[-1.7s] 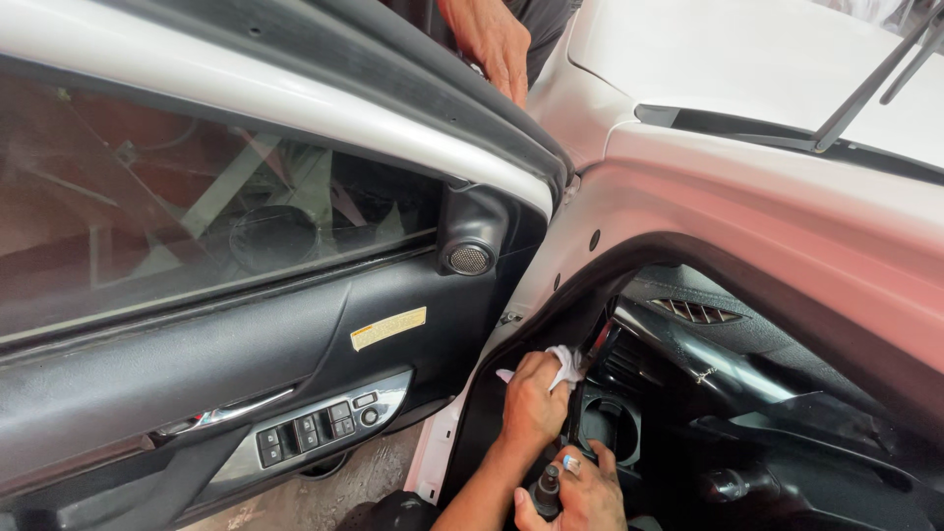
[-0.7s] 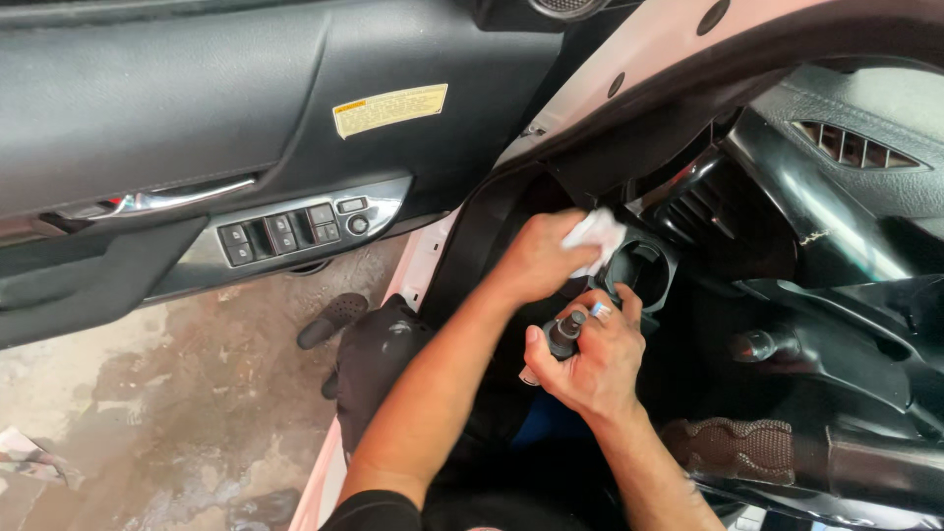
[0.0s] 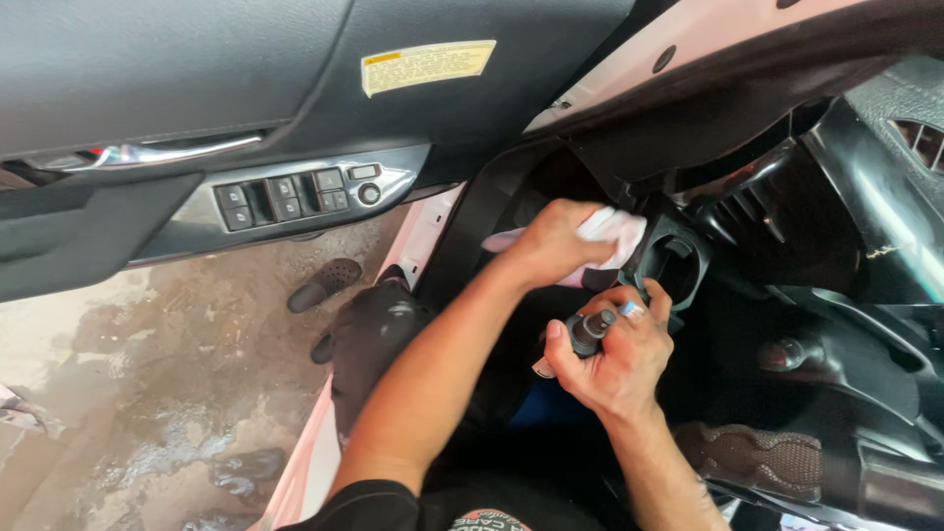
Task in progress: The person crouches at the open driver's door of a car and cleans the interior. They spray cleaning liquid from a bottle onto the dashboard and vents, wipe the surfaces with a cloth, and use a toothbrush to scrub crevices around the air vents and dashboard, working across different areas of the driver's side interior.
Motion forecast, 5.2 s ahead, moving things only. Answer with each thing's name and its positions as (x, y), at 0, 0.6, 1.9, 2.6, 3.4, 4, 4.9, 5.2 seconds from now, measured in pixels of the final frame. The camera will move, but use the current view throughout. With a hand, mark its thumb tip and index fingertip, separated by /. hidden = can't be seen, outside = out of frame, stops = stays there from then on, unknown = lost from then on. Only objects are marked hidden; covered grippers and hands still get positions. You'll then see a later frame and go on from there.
pale pink cloth: (611, 235) (641, 233) (573, 376) (558, 276) (557, 259) (608, 201) (619, 208) (525, 237)
black spray bottle: (581, 336) (586, 335) (600, 495) (613, 480) (626, 469) (625, 484) (615, 500) (627, 498)
pink and blue toothbrush: (627, 310) (630, 311) (592, 419) (597, 418) (613, 409) (614, 422) (601, 436) (612, 435)
left hand: (620, 241)/(623, 225) (620, 249)/(618, 229) (568, 467)/(574, 384) (591, 210)/(594, 181) (625, 180)/(628, 172) (621, 186)/(619, 184) (619, 219)/(630, 206) (615, 218)/(635, 183)
right hand: (555, 324)/(583, 325) (555, 326)/(583, 323) (654, 491)/(603, 451) (663, 468)/(612, 445) (673, 459)/(622, 438) (669, 475)/(625, 447) (659, 490)/(616, 461) (669, 485)/(623, 457)

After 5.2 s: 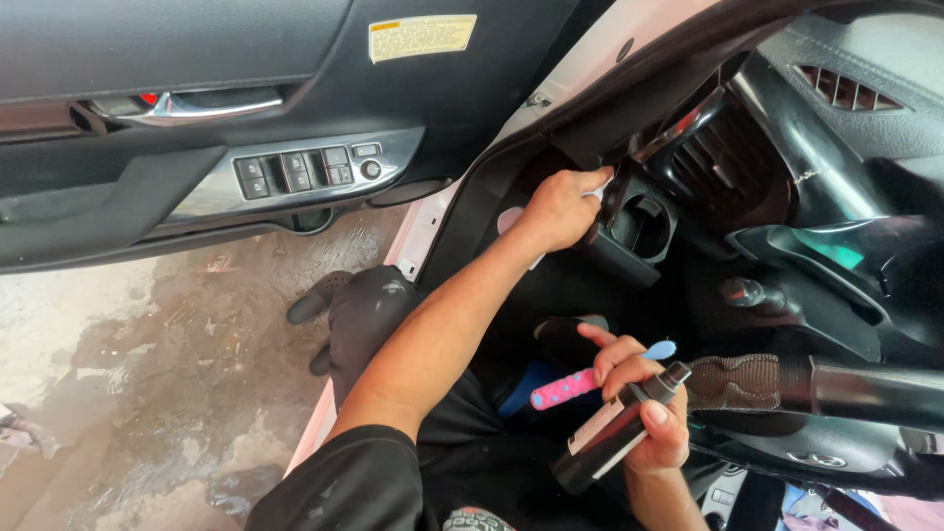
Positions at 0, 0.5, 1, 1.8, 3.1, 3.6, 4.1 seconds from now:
pale pink cloth: (513, 223) (505, 217) (510, 200) (539, 348) (729, 366) (747, 354) (749, 349)
black spray bottle: (612, 432) (589, 457) (609, 463) (570, 410) (737, 457) (738, 412) (738, 404)
pink and blue toothbrush: (596, 378) (572, 399) (593, 404) (549, 380) (523, 172) (572, 155) (566, 148)
left hand: (594, 199)/(610, 169) (607, 173)/(605, 162) (593, 164)/(595, 156) (538, 323)/(542, 313) (522, 193)/(526, 166) (568, 143)/(562, 139) (555, 137)/(550, 138)
right hand: (648, 412)/(608, 400) (622, 439)/(587, 419) (644, 445)/(605, 426) (612, 373)/(566, 376) (771, 479)/(757, 420) (733, 425)/(743, 422) (746, 408)/(774, 394)

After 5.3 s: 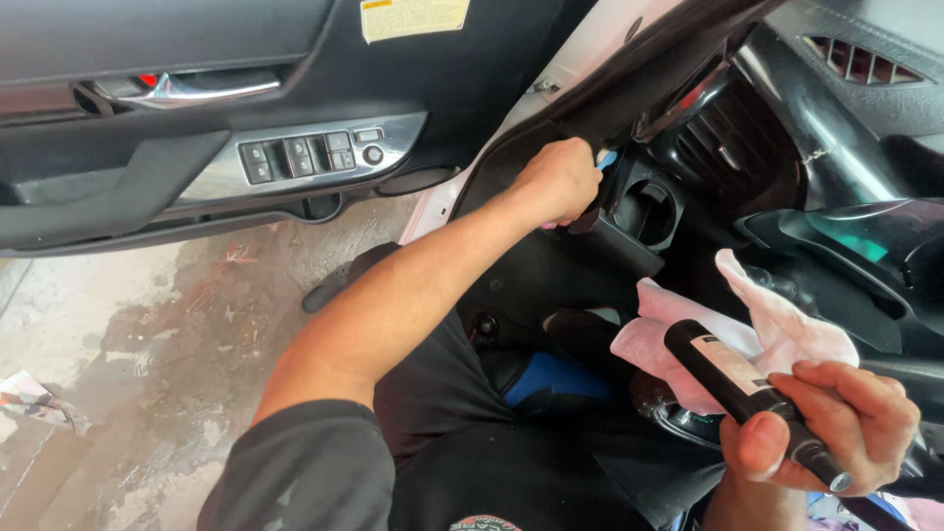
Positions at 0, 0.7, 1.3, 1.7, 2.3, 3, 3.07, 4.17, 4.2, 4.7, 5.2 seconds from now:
pale pink cloth: (752, 333) (752, 332) (751, 331) (745, 330) (738, 328) (729, 333) (681, 341) (524, 157) (528, 161) (521, 186) (517, 202)
black spray bottle: (740, 389) (739, 386) (740, 387) (735, 387) (736, 383) (736, 398) (694, 423) (746, 429) (738, 427) stops
pink and blue toothbrush: (597, 165) (543, 200) (588, 171) (612, 158) (545, 190) (523, 169) (539, 234) (827, 412) (822, 411) (818, 416) (814, 414)
left hand: (590, 178)/(573, 198) (569, 174)/(556, 198) (584, 176)/(573, 181) (587, 179)/(592, 183) (578, 168)/(560, 191) (528, 188)/(527, 207) (537, 241)/(539, 250) (614, 155)/(597, 145) (613, 157)/(598, 148) (600, 143)/(598, 132) (603, 165)/(610, 157)
right hand: (753, 410)/(782, 379) (754, 395)/(780, 377) (753, 394)/(780, 379) (747, 397)/(779, 377) (745, 403)/(777, 378) (766, 412)/(759, 378) (736, 422)/(713, 387) (779, 445)/(769, 394) (779, 444)/(771, 399) (776, 460)/(766, 401) (774, 450)/(763, 403)

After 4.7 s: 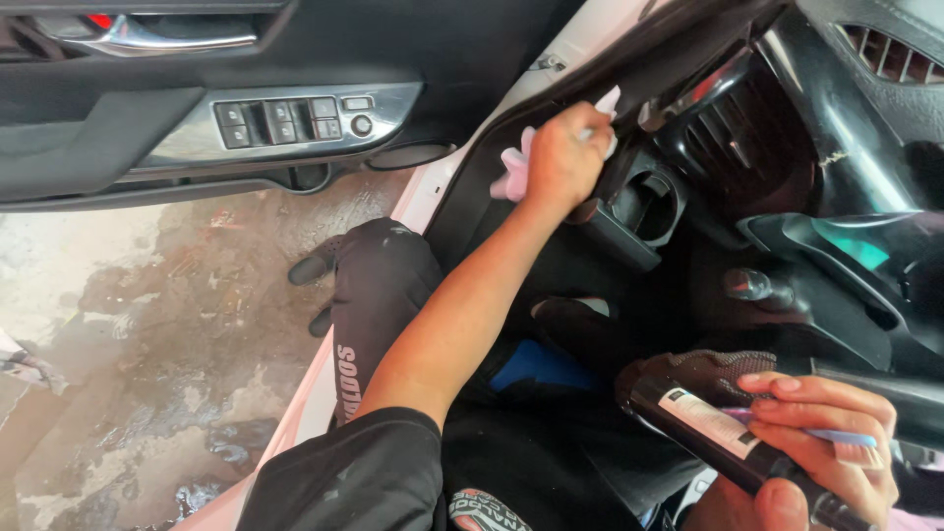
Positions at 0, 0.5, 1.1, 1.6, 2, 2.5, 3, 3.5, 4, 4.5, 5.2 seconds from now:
pale pink cloth: (519, 168) (514, 184) (516, 186) (508, 161) (504, 174) (506, 176) (499, 172) (633, 164) (636, 152) (630, 112) (594, 129)
pink and blue toothbrush: (808, 431) (804, 429) (803, 431) (800, 429) (802, 430) (800, 425) (808, 424) (806, 422) (803, 418) (807, 413) (799, 413)
left hand: (605, 128)/(603, 116) (606, 152)/(614, 143) (612, 149)/(605, 135) (603, 161)/(613, 152) (614, 146)/(611, 137) (602, 140)/(593, 131) (615, 146)/(607, 142) (635, 161)/(632, 158) (642, 144)/(624, 135) (621, 114)/(620, 104) (673, 240)/(687, 193)
right hand: (762, 474)/(755, 411) (760, 463)/(752, 413) (754, 467)/(743, 414) (759, 462)/(746, 420) (754, 454)/(743, 415) (767, 469)/(753, 402) (761, 477)/(748, 398) (755, 465)/(746, 395) (751, 464)/(744, 387) (749, 458)/(742, 389) (741, 458)/(739, 387)

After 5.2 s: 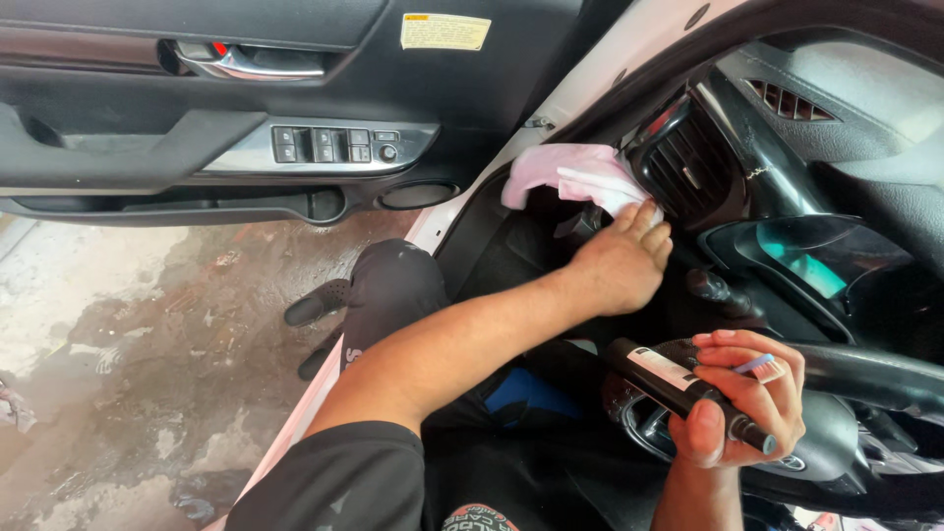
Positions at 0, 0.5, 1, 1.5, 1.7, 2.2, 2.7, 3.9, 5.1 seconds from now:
pale pink cloth: (578, 174) (586, 182) (564, 177) (533, 203) (587, 195) (587, 163) (556, 153) (654, 124) (595, 193)
left hand: (648, 267)/(657, 228) (646, 252)/(649, 222) (624, 207)/(622, 192) (627, 216)/(626, 208) (658, 270)/(654, 256) (553, 152)/(563, 145) (670, 104)/(671, 96) (668, 137)/(644, 122) (590, 195)/(595, 185)

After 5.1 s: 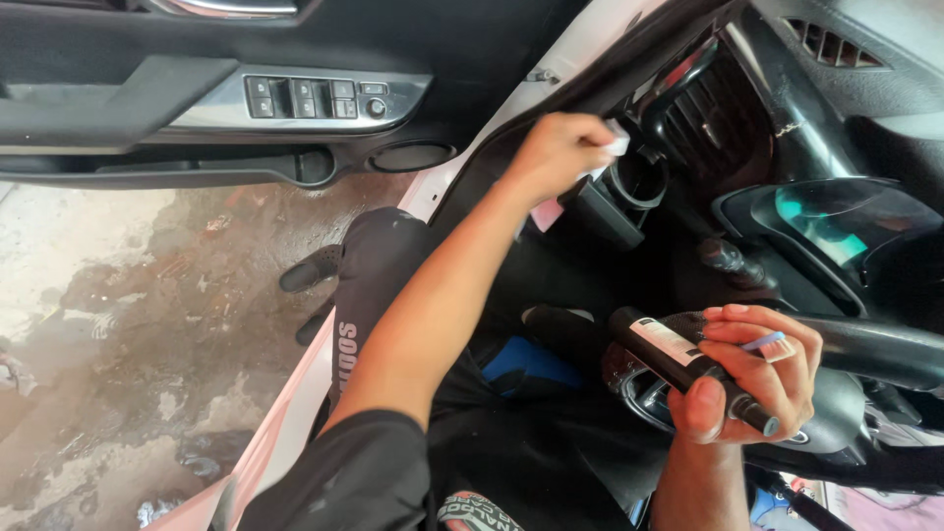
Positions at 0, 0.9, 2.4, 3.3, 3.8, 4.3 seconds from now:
pale pink cloth: (602, 152) (521, 174) (555, 124) (561, 189) (547, 195) (568, 153)
black sliding cup holder: (636, 177) (668, 164) hidden hidden hidden hidden
left hand: (597, 154)/(601, 143) (627, 170)/(635, 169) (525, 89)/(532, 88) (615, 175)/(598, 159) (607, 184)/(589, 169) (587, 137)/(585, 140)

